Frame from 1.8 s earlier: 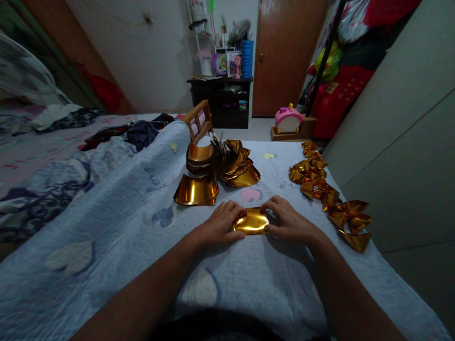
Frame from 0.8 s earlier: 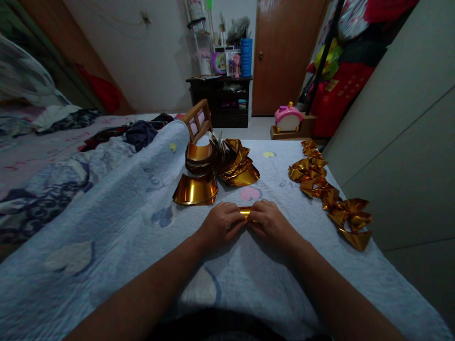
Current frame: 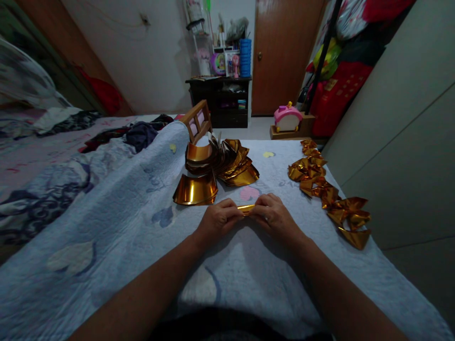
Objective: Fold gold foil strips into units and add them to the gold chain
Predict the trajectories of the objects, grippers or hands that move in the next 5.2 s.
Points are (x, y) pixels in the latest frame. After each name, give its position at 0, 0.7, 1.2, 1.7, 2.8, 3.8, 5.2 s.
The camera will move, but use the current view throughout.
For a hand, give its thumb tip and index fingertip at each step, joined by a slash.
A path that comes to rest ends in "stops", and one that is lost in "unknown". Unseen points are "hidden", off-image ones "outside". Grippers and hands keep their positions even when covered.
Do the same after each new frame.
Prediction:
left hand: (242, 216)/(244, 219) (240, 213)/(241, 216) (235, 207)/(238, 209) (238, 213)/(241, 213) (241, 221)/(243, 224) (241, 221)/(242, 224) (239, 217)/(238, 221)
right hand: (250, 214)/(247, 216) (263, 206)/(260, 209) (261, 213)/(253, 199) (264, 209)/(259, 213) (256, 220)/(249, 222) (257, 220)/(254, 225) (261, 216)/(261, 221)

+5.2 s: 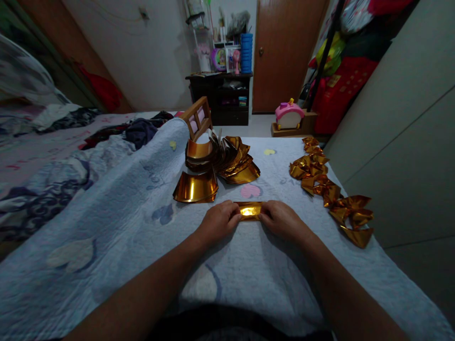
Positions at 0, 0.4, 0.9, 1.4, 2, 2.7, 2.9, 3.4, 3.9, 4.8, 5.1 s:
left hand: (240, 215)/(238, 218) (240, 216)/(238, 218) (239, 217)/(240, 218) (247, 220)/(250, 220) (251, 226)/(254, 222) (250, 226)/(254, 223) (250, 226)/(254, 223) (243, 217)/(244, 220) stops
right hand: (262, 214)/(261, 219) (262, 214)/(261, 217) (262, 214)/(261, 217) (261, 214)/(262, 217) (264, 213)/(266, 217) (257, 210)/(253, 211) (257, 211)/(254, 211) (253, 212)/(254, 213) (250, 212)/(253, 212) (247, 215)/(247, 206) (253, 216)/(249, 197)

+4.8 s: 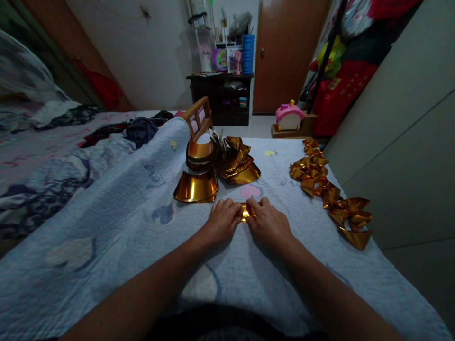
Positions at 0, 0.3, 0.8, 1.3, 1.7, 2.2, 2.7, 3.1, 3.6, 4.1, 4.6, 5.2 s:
left hand: (240, 217)/(240, 218) (240, 217)/(241, 219) (240, 216)/(240, 219) (239, 217)/(241, 220) (242, 217)/(240, 219) (243, 219)/(241, 219) (239, 220)/(243, 222) (236, 219)/(242, 223) (240, 220)/(242, 213) (241, 220)/(245, 198) (240, 221)/(247, 202) (246, 219)/(243, 219)
right hand: (247, 215)/(248, 206) (253, 216)/(249, 198) (265, 216)/(255, 198) (265, 212)/(258, 199) (251, 216)/(250, 213) (252, 216)/(253, 215) (253, 216)/(253, 216) (253, 216)/(252, 216) (253, 217)/(253, 201) (253, 217)/(253, 212) (257, 217)/(255, 216) (258, 210)/(256, 208)

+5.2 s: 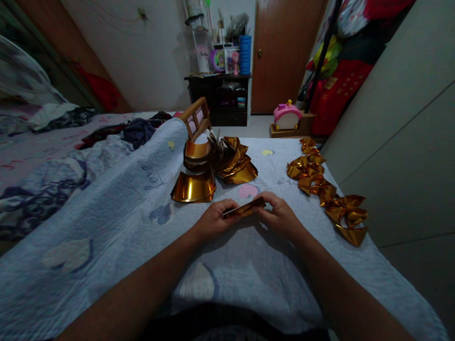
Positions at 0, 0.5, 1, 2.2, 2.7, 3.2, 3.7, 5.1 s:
gold foil sheet with white backing: (245, 207) (244, 203) (249, 208) (240, 198) (245, 206) (246, 213) (246, 216) (247, 211)
left hand: (243, 218)/(240, 218) (243, 215)/(242, 211) (237, 203)/(234, 200) (240, 199)/(242, 195) (236, 198)/(228, 189) (237, 208)/(238, 209) (236, 211)/(239, 211) (254, 238)/(253, 213)
right hand: (255, 209)/(253, 207) (253, 208)/(248, 204) (256, 203)/(255, 200) (257, 205)/(255, 197) (257, 198)/(258, 203) (262, 206)/(262, 197) (261, 207)/(258, 209) (261, 215)/(255, 216)

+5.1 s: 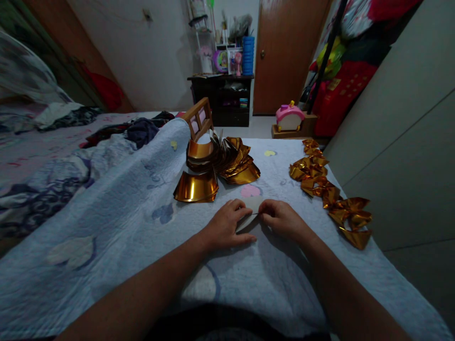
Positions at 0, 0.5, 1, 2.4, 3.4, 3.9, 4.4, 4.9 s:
left hand: (256, 240)/(255, 214) (247, 225)/(251, 220) (244, 220)/(246, 225) (243, 222)/(242, 224) (244, 223)/(242, 226) (243, 222)/(242, 223) (243, 222)/(243, 223) (242, 215)/(240, 216)
right hand: (263, 216)/(257, 217) (265, 220)/(256, 219) (261, 219)/(255, 223) (263, 217)/(259, 219) (260, 213)/(260, 221) (259, 214)/(260, 202) (259, 214)/(263, 211) (259, 209)/(262, 208)

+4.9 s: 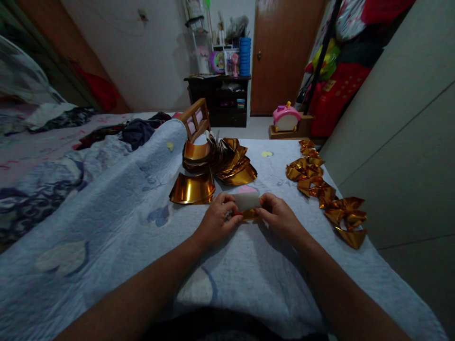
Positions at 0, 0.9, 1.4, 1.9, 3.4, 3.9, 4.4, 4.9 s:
left hand: (239, 216)/(237, 217) (243, 211)/(234, 212) (241, 211)/(234, 212) (241, 211)/(234, 212) (239, 207)/(226, 190) (234, 202)/(228, 190) (235, 204)/(234, 196) (237, 211)/(242, 210)
right hand: (256, 210)/(259, 209) (257, 206)/(258, 200) (257, 206)/(257, 200) (255, 206)/(254, 199) (255, 203)/(251, 201) (254, 205)/(251, 205) (254, 206)/(254, 191) (256, 210)/(253, 191)

